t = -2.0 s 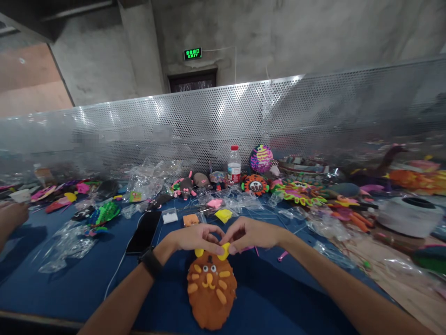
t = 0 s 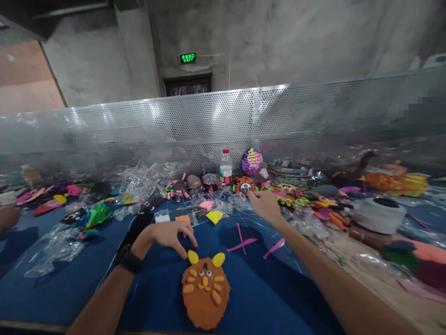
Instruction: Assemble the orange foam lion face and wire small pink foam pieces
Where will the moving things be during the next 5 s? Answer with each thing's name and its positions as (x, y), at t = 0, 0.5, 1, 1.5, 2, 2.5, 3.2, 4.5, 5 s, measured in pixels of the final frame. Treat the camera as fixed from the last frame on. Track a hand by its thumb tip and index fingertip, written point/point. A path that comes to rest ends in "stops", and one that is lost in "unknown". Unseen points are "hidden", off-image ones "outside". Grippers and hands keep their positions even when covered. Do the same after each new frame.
black smartphone: (138, 229) (138, 229) (138, 229) (138, 229) (137, 230) (138, 224) (136, 229) (130, 233) (131, 239)
small bag of pink foam clay: (206, 205) (206, 205) (211, 209) (215, 214) (213, 218) stops
small bag of yellow foam clay: (215, 217) (215, 217) (215, 217) (225, 217) hidden hidden hidden hidden hidden
left hand: (188, 261)/(196, 250) (187, 217)/(187, 217) (208, 209)/(211, 206) (214, 210)/(219, 211) (148, 232)/(133, 232) (150, 218)/(136, 216) (139, 207)/(147, 204) (121, 203)/(147, 202) (133, 207)/(148, 205)
right hand: (248, 192)/(251, 207) (232, 205)/(225, 202) (217, 220)/(212, 219) (212, 217)/(213, 211) (212, 215)/(223, 222) (216, 216)/(220, 220) (215, 217)/(221, 222) (215, 218)/(221, 223) (215, 217)/(219, 221)

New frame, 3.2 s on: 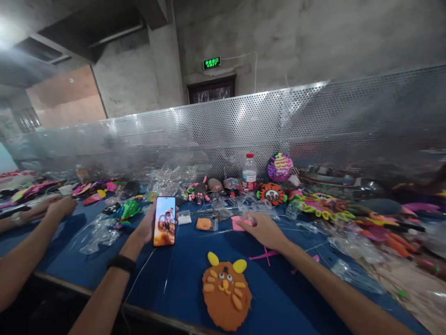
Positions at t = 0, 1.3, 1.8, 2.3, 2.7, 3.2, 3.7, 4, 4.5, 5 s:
black smartphone: (165, 221) (161, 224) (162, 229) (165, 235) (167, 240) (167, 242) stops
left hand: (166, 203)/(172, 201) (151, 198)/(172, 199) (161, 202)/(173, 202) unknown

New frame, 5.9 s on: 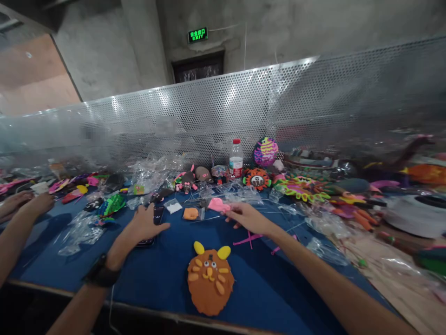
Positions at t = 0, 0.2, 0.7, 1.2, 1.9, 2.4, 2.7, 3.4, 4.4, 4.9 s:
small bag of pink foam clay: (217, 205) (213, 205) (211, 209) (219, 211) (219, 206) (216, 201) (209, 202) (207, 208) (204, 206) (194, 199)
small pink foam clay piece: hidden hidden hidden hidden hidden hidden hidden (220, 210) (222, 202) (232, 193)
right hand: (223, 211)/(222, 216) (219, 211)/(220, 219) (212, 217)/(213, 226) (218, 216)/(222, 224) (218, 210)/(222, 219) (224, 202)/(219, 201) (220, 204)/(216, 198) (215, 212)/(214, 210) (216, 210)/(218, 206) (233, 194)/(233, 203)

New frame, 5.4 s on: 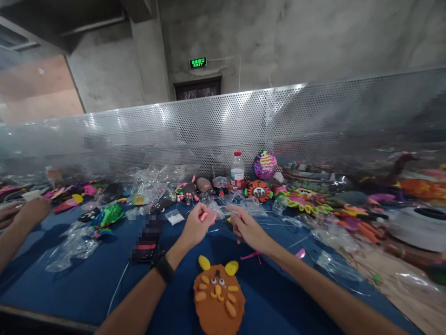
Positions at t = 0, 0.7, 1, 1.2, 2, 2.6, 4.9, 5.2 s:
small bag of pink foam clay: (207, 217) (223, 231) (219, 230) (220, 234) (222, 235) (223, 235) hidden (210, 221)
small pink foam clay piece: hidden hidden hidden (239, 221) (241, 221) (241, 221) (238, 211) (230, 221)
left hand: (216, 212)/(207, 216) (227, 221)/(221, 225) (223, 216)/(221, 221) (219, 213)/(218, 225) (224, 219)/(223, 225) (224, 217)/(223, 224) unknown
right hand: (228, 213)/(224, 211) (230, 209)/(236, 223) (226, 215)/(231, 228) (224, 221)/(226, 229) (225, 221)/(226, 228) (226, 220)/(228, 228) (232, 211)/(227, 201) (228, 214)/(220, 218)

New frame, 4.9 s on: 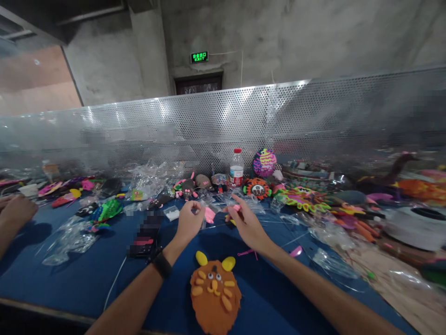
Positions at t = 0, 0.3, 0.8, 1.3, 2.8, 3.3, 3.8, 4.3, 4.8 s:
small pink foam clay piece: (236, 207) (227, 218) (224, 215) (222, 216) (217, 213) (221, 215) (219, 218) stops
right hand: (230, 208)/(225, 198) (226, 211)/(218, 214) (222, 220)/(216, 205) (222, 221)/(218, 215) (219, 223)/(214, 210) (221, 216)/(214, 217) (219, 220)/(211, 212) (223, 221)/(212, 216) (220, 221)/(214, 213)

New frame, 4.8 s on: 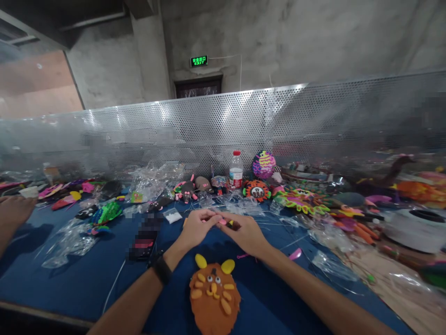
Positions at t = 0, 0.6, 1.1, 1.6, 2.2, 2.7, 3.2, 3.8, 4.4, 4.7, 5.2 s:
left hand: (223, 216)/(221, 220) (216, 209)/(210, 214) (223, 215)/(219, 219) (225, 216)/(221, 221) (216, 211)/(214, 220) (219, 212)/(220, 224) (221, 215)/(222, 222) (217, 211)/(210, 217) (221, 217)/(216, 218) (216, 213)/(211, 217) (225, 219)/(220, 222)
right hand: (219, 223)/(214, 215) (217, 225)/(215, 222) (220, 222)/(217, 216) (218, 223)/(216, 224) (217, 221)/(215, 227) (217, 228)/(215, 219) (221, 221)/(219, 223) (219, 224)/(217, 214) (219, 223)/(216, 224) (218, 223)/(214, 225) (219, 224)/(215, 219)

